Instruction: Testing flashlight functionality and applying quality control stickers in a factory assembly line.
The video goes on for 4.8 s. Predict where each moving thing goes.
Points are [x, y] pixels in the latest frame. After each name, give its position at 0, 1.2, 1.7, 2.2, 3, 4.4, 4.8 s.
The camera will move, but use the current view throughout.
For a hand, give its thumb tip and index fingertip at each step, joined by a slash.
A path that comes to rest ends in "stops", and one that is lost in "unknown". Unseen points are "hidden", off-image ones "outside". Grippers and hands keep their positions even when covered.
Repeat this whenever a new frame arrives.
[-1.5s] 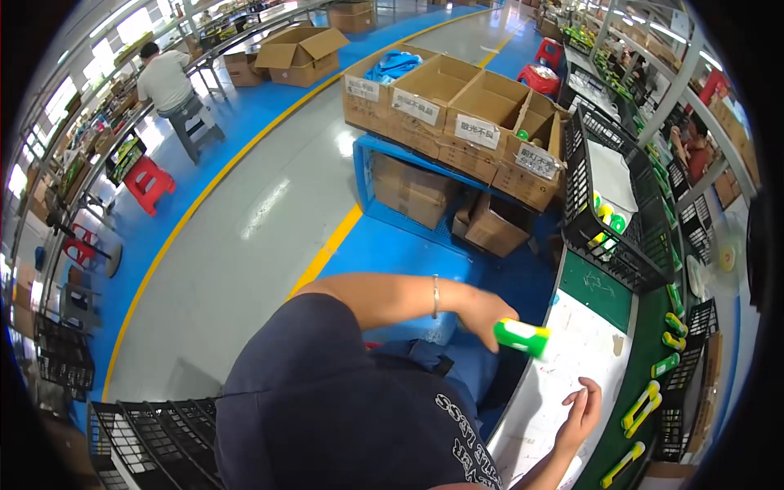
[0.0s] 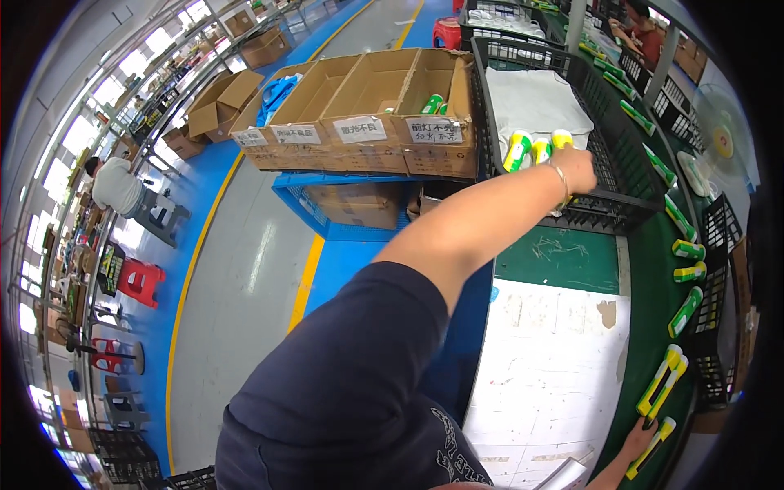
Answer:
left hand: [578, 180]/[578, 171] [543, 354]/[556, 336] [541, 358]/[552, 339] [539, 354]/[551, 339] outside outside outside
right hand: [647, 415]/[658, 417] [646, 400]/[665, 395] [627, 468]/[644, 474] [623, 463]/[639, 469] outside outside outside

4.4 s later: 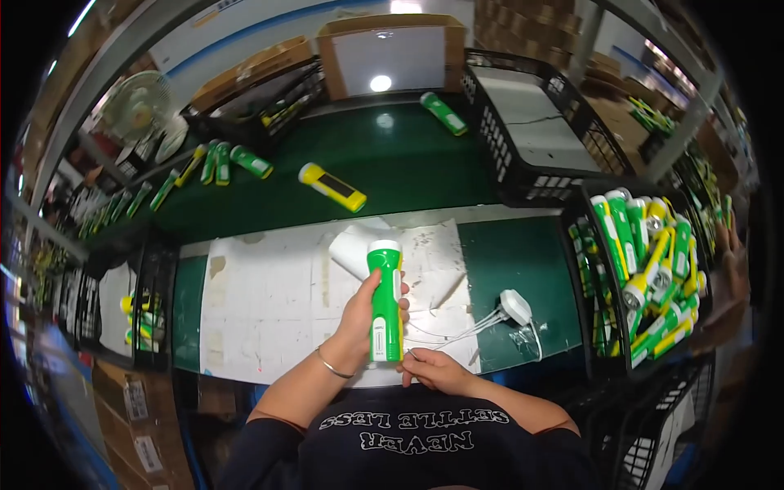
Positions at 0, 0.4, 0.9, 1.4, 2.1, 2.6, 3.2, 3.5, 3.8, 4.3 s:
green and yellow flashlight: [386, 301] [370, 308] [384, 314] [377, 311] [357, 308] [366, 309] [366, 321] [374, 328] [384, 333] [394, 332]
left hand: [375, 271]/[398, 275] [358, 280]/[382, 280] [376, 285]/[395, 288] [362, 285]/[385, 283] [326, 283]/[363, 279] [382, 322]/[367, 287] [333, 351]/[337, 322] [378, 354]/[374, 311] [388, 356]/[385, 312] [395, 362]/[393, 333]
right hand: [404, 363]/[399, 373] [394, 363]/[393, 377] [426, 333]/[422, 346] [398, 340]/[411, 337] [374, 349]/[373, 352] [418, 290]/[410, 283] [409, 313]/[404, 279] [406, 299]/[395, 290] [409, 297]/[406, 290] [411, 296]/[410, 294]

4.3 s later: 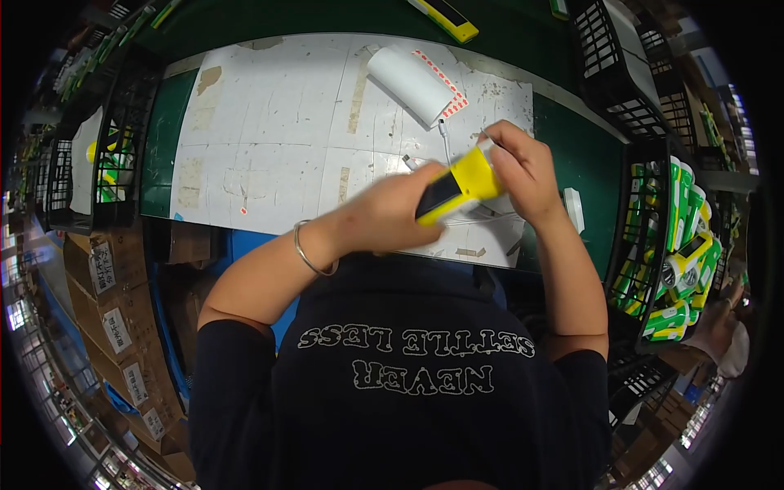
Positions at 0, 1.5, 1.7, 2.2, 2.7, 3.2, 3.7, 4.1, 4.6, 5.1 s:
green and yellow flashlight: [447, 192] [427, 183] [434, 179] [424, 175] [391, 183] [396, 177] [422, 170] [426, 159] [425, 157] [90, 131]
white charging cable: [446, 141] [446, 141] [446, 141] [446, 141] [446, 141] [463, 187] [461, 168] [460, 166] [458, 167] [468, 174]
left hand: [436, 230]/[442, 192] [435, 153]/[451, 155] [455, 184]/[457, 151] [343, 191]/[356, 163] [384, 226]/[400, 163] [410, 219]/[414, 144] [431, 208]/[421, 134] [422, 191]/[419, 116] [427, 185]/[418, 115] [98, 122]/[69, 129]
right hand: [489, 155]/[481, 151] [512, 157]/[487, 166] [499, 163]/[496, 133] [491, 204]/[497, 144] [443, 157]/[459, 144] [453, 167]/[451, 167] [461, 171]/[461, 179] [461, 168]/[463, 183] [453, 167]/[459, 184] [509, 106]/[521, 96]

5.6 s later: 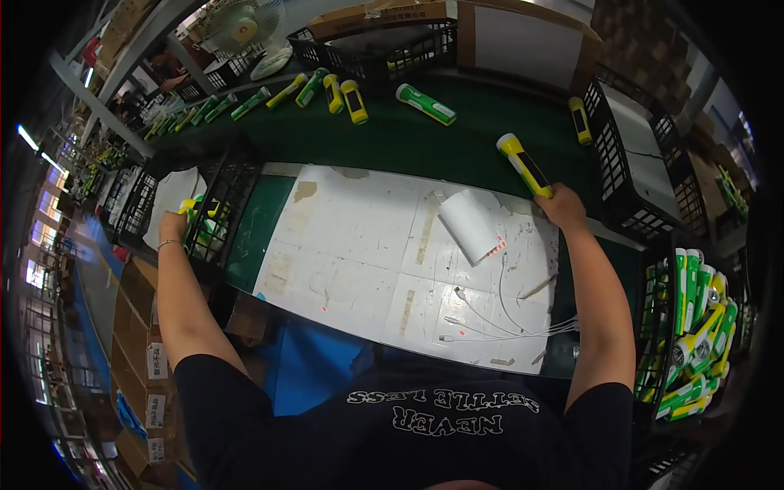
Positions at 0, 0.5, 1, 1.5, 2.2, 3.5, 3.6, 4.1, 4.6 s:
green and yellow flashlight: [526, 167] [503, 234] [491, 294] [484, 297] [478, 300] [457, 300] [460, 298] [467, 292] [473, 290]
left hand: [181, 212]/[168, 213] [478, 203]/[508, 210] [477, 256]/[493, 282] [484, 264]/[488, 266] [476, 263]/[490, 262] [456, 331]/[456, 286] [463, 327]/[460, 280] [475, 317]/[472, 279] [470, 311]/[466, 265]
right hand: [534, 198]/[548, 192] [506, 278]/[482, 291] [512, 324]/[492, 323] [494, 321]/[498, 320] [463, 319]/[491, 320] [502, 275]/[521, 271] [502, 266]/[513, 264] [496, 296]/[496, 292] [494, 297]/[496, 303]

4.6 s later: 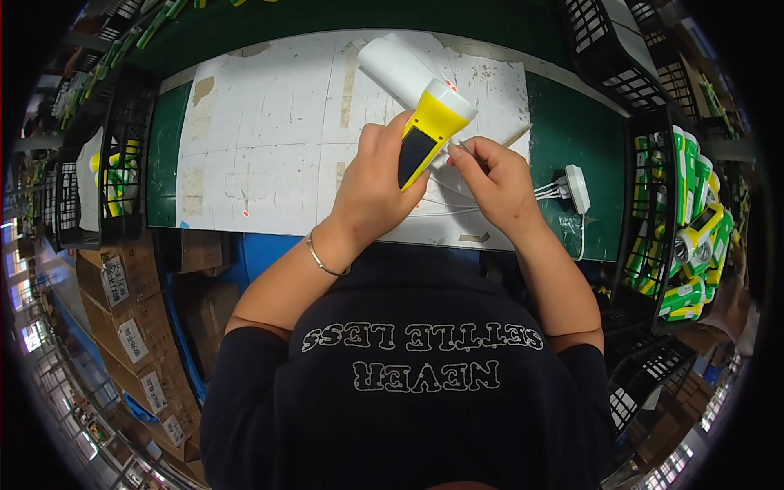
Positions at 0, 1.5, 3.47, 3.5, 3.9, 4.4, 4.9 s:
green and yellow flashlight: [420, 145] hidden [127, 124] stops
green and yellow flashlight: hidden outside [422, 149] [420, 150] [427, 159] [403, 183] [403, 171]
left hand: [425, 177]/[409, 117] [143, 63]/[130, 55] [442, 122]/[443, 107] [442, 127]/[442, 108] [412, 185]/[428, 139] [396, 224]/[412, 169] [362, 219]/[375, 172]
right hand: [454, 156]/[458, 164] outside [454, 166]/[485, 187] [466, 156]/[496, 183] [477, 185]/[479, 121] [454, 211]/[448, 133] [466, 205]/[463, 129]

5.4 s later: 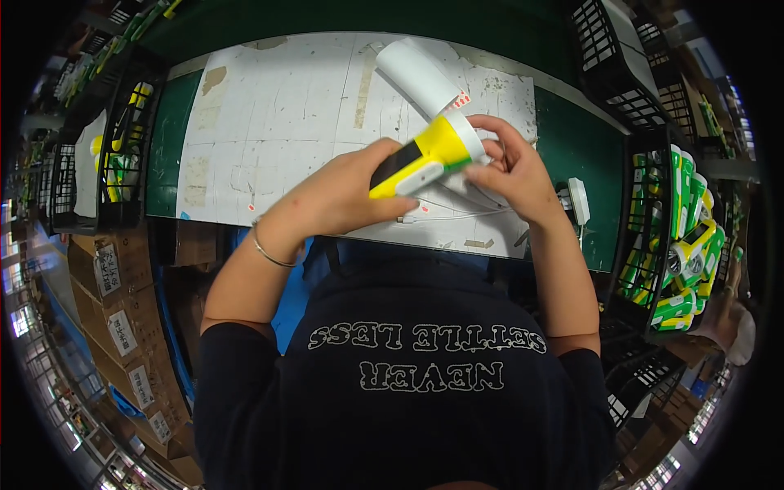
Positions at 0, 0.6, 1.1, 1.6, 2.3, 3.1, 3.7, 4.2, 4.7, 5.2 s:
green and yellow flashlight: [419, 162] [421, 147] [435, 148] [365, 104] [79, 161] hidden hidden hidden hidden hidden
green and yellow flashlight: hidden hidden hidden hidden outside outside [463, 123] [456, 149] [451, 154] [461, 160]
white charging cable: [468, 154] [471, 153] [467, 156] [465, 176] [463, 181] [463, 181] [463, 181] [463, 181] [463, 181] hidden
left hand: [409, 207]/[400, 163] [422, 185]/[408, 142] [432, 181]/[424, 129] [382, 133]/[355, 102] [92, 161]/[85, 169] [329, 23]/outside [457, 83]/[478, 98] [455, 104]/[474, 119] [442, 96]/[466, 115] [454, 124]/[471, 111]
right hand: [463, 176]/[464, 126] [475, 163]/[474, 162] [468, 158]/[464, 172] [468, 178]/[471, 192] [511, 20]/[521, 28] [472, 14]/[493, 14] [453, 180]/[447, 185] [494, 194]/[485, 199] [450, 253]/[467, 251] [448, 201]/[483, 211]

